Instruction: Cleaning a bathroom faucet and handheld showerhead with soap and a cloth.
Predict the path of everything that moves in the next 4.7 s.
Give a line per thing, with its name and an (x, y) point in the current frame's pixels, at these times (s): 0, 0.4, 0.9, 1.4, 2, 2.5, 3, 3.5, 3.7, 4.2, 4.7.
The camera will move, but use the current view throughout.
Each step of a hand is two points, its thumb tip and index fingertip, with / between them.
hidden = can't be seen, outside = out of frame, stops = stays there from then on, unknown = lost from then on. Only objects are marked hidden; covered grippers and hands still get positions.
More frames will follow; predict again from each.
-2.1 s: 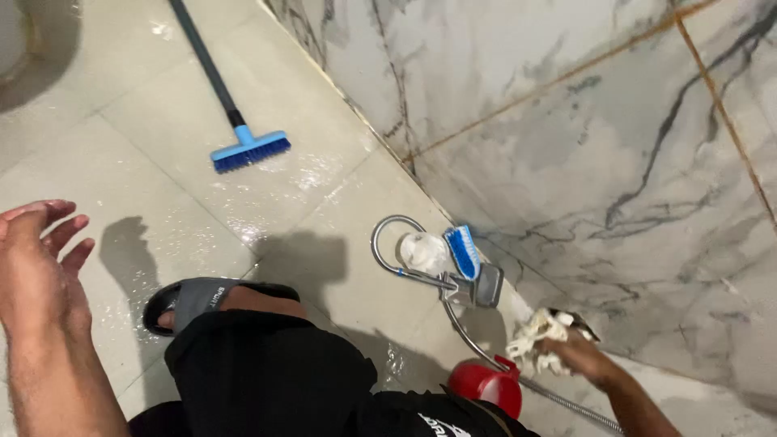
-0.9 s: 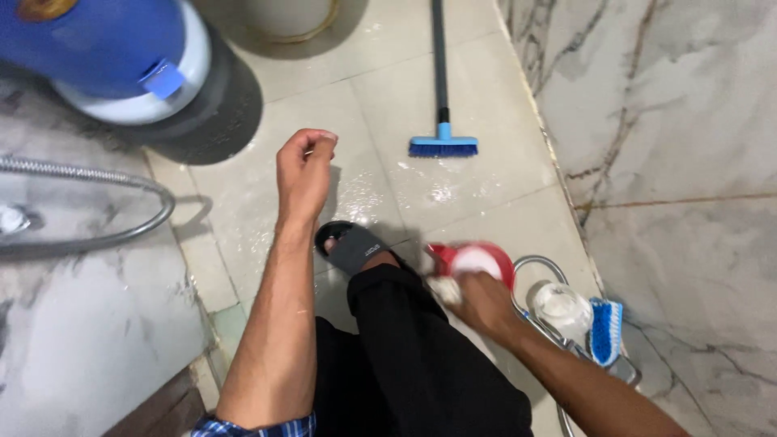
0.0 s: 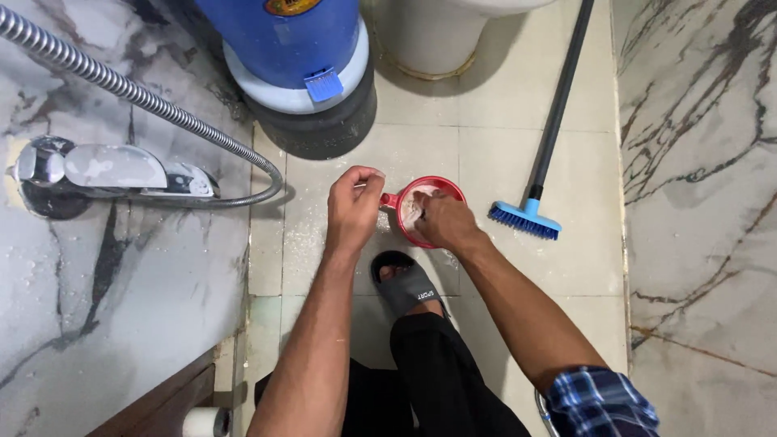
white cleaning cloth: (416, 212) (418, 220) (453, 206) (424, 217) (412, 223) (416, 225) (421, 227) (432, 233) stops
red plastic mug: (431, 211) (431, 211) (431, 211) (434, 221) (429, 229) (427, 227) (431, 232) (445, 239) (458, 244) (452, 236) (452, 236)
clear plastic detergent jar: (592, 432) (592, 432) (592, 432) (592, 432) (592, 432) (592, 432) (592, 432) (592, 432) outside (549, 299) (521, 243)
left hand: (379, 177)/(382, 178) (373, 179)/(373, 181) (437, 171)/(441, 175) (404, 179)/(413, 193) (397, 179)/(407, 189) (399, 181)/(405, 190) (407, 182)/(414, 192) (416, 194)/(420, 202) (434, 196)/(436, 201) (512, 244)/(508, 241) (537, 220)/(522, 201)
right hand: (423, 221)/(423, 201) (424, 230)/(418, 207) (454, 213)/(451, 188) (428, 223)/(426, 199) (413, 229)/(414, 210) (408, 239)/(409, 214) (427, 238)/(413, 214) (603, 349)/(600, 329) outside/(598, 433) (552, 348)/(549, 334) (492, 278)/(487, 253)

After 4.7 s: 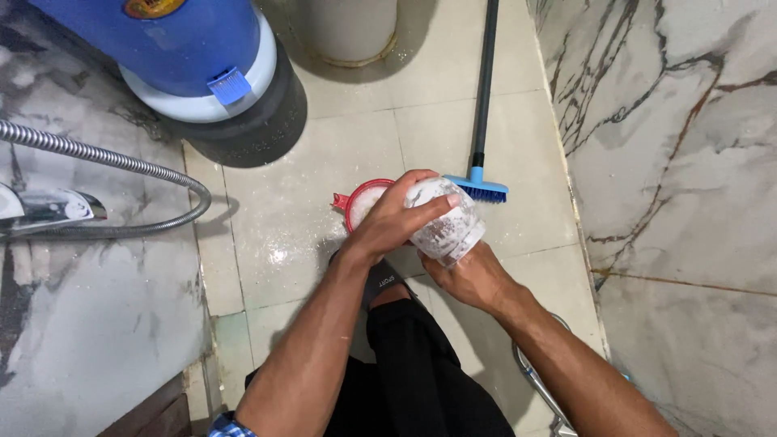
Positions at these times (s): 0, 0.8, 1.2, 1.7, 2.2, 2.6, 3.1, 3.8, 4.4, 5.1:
red plastic mug: (370, 206) (370, 206) (370, 206) (370, 206) (370, 206) (370, 206) (356, 220) (365, 223) stops
clear plastic detergent jar: (443, 220) (357, 193) (321, 177) (376, 193) (527, 252) (474, 260) stops
left hand: (449, 195)/(442, 178) (324, 164)/(361, 169) (279, 153)/(331, 148) (350, 159)/(386, 168) (316, 161)/(333, 165) (297, 158)/(310, 161) (322, 198)/(320, 194) (334, 219)/(333, 201) stops
right hand: (426, 259)/(418, 235) (429, 191)/(412, 189) (389, 230)/(369, 209) (393, 221)/(395, 198) (524, 260)/(535, 252) (356, 233)/(368, 222) (357, 224)/(357, 208) (364, 236)/(357, 213) (376, 231)/(373, 216) (358, 236)/(364, 219)

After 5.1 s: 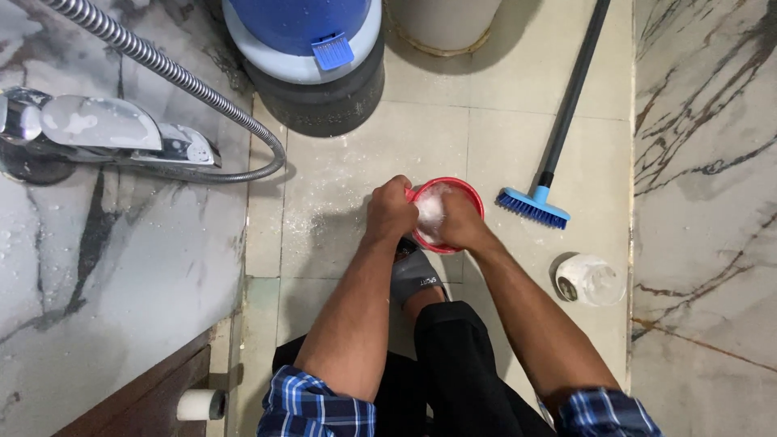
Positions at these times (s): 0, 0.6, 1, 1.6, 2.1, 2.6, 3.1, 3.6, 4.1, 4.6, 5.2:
white cleaning cloth: (432, 214) (431, 211) (429, 211) (428, 210) (427, 209) (436, 204) (439, 192) (473, 178) (445, 171) outside (124, 93)
red plastic mug: (447, 215) (448, 214) (446, 214) (449, 208) (448, 207) (448, 206) (441, 207) (439, 199) (446, 222) stops
left hand: (407, 205)/(408, 186) (409, 207)/(409, 187) (407, 205)/(407, 185) (408, 199)/(407, 180) (414, 201)/(408, 183) (411, 199)/(408, 181) (412, 189)/(402, 173) (405, 150)/(403, 165) (325, 174)/(334, 167) (36, 129)/(84, 59) (64, 122)/(113, 82)
right hand: (423, 228)/(431, 212) (426, 215)/(447, 205) (425, 221)/(433, 207) (433, 220)/(432, 213) (431, 223)/(421, 199) (429, 220)/(429, 198) (424, 215)/(426, 187) (454, 196)/(461, 174) (434, 176)/(440, 163) outside (64, 27)/(64, 13)

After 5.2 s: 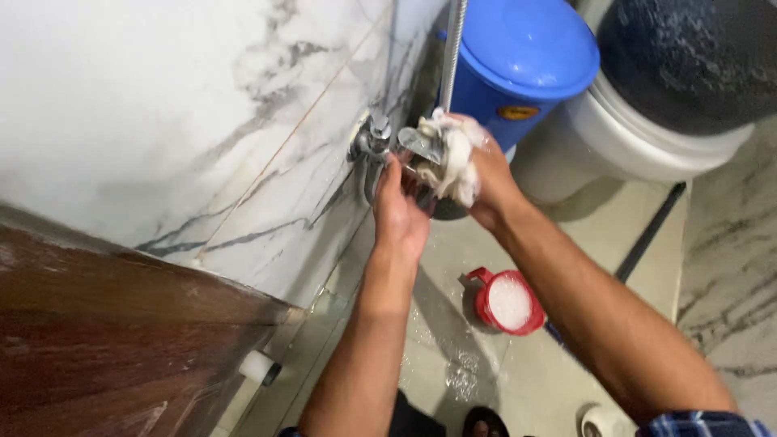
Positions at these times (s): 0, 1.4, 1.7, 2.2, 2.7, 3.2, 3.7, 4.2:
white cleaning cloth: (452, 158) (436, 179) (438, 174) (501, 176) (365, 138) (379, 124) (366, 153) (440, 129)
left hand: (383, 151)/(406, 139) (389, 151)/(403, 155) (393, 156)/(409, 175) (384, 188)/(398, 195) (383, 178)/(363, 153) (373, 186)/(369, 187) (377, 182)/(369, 179) (372, 156)/(389, 164)
right hand: (444, 122)/(433, 112) (419, 132)/(407, 146) (437, 140)/(427, 129) (518, 155)/(521, 142) (386, 193)/(353, 179) (387, 181)/(349, 176) (375, 193)/(353, 182) (431, 122)/(441, 104)

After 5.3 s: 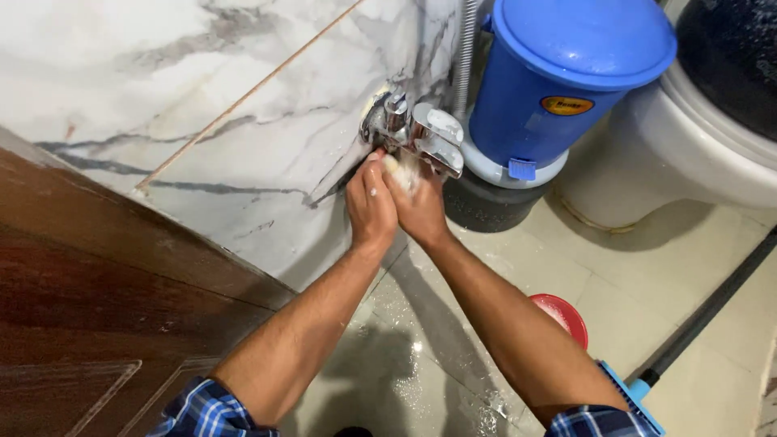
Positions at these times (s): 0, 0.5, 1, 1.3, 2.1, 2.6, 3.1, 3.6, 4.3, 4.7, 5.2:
white cleaning cloth: (401, 174) (400, 169) (396, 153) (394, 160) (390, 173) (397, 186) (396, 209) (397, 233) (548, 161) (436, 254) (447, 231)
flexible metal shower hose: (464, 79) (470, 97) (451, 99) (457, 118) (462, 106) (457, 148) (447, 153) (460, 149) (493, 214) (442, 202) (459, 213)
left hand: (371, 162)/(381, 151) (358, 154)/(383, 154) (361, 166)/(378, 157) (355, 165)/(368, 161) (354, 184)/(362, 186) (357, 182)/(380, 192) (354, 183)/(374, 190) (376, 195)/(380, 196) (373, 184)/(376, 202) (379, 198)/(377, 215) (367, 197)/(367, 220)
right hand: (387, 176)/(392, 164) (384, 171)/(397, 160) (368, 142)/(382, 127) (375, 157)/(388, 153) (378, 154)/(392, 146) (369, 187)/(379, 177) (376, 210)/(387, 203) (381, 234)/(388, 224) (536, 176)/(524, 163) (404, 274)/(403, 269) (424, 253)/(420, 251)

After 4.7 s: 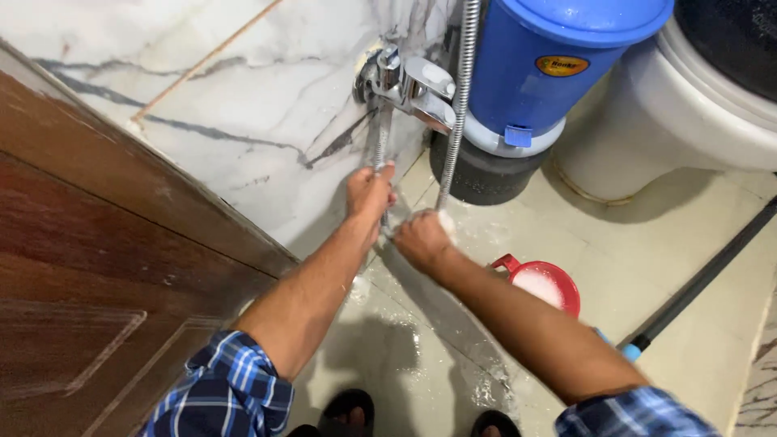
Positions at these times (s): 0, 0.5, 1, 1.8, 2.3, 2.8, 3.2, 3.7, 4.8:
white cleaning cloth: (442, 223) (453, 199) (582, 74) (420, 220) (568, 89) (443, 221) (438, 278) outside outside
flexible metal shower hose: (453, 152) (476, 158) (479, 163) (453, 162) (475, 162) (455, 152) (475, 150) (462, 52) (451, 56)
left hand: (387, 164)/(384, 181) (374, 162)/(374, 185) (377, 165)/(374, 196) (385, 189)/(378, 215) (380, 186)/(377, 210) (393, 203)/(374, 190) (489, 175)/(482, 196) (474, 179)/(456, 219) (441, 160)/(429, 203)
right hand: (409, 243)/(409, 239) (430, 221)/(426, 220) (530, 115)/(527, 104) (410, 242)/(406, 236) (513, 118)/(515, 106) (414, 246)/(418, 240) (434, 289)/(422, 281) outside outside

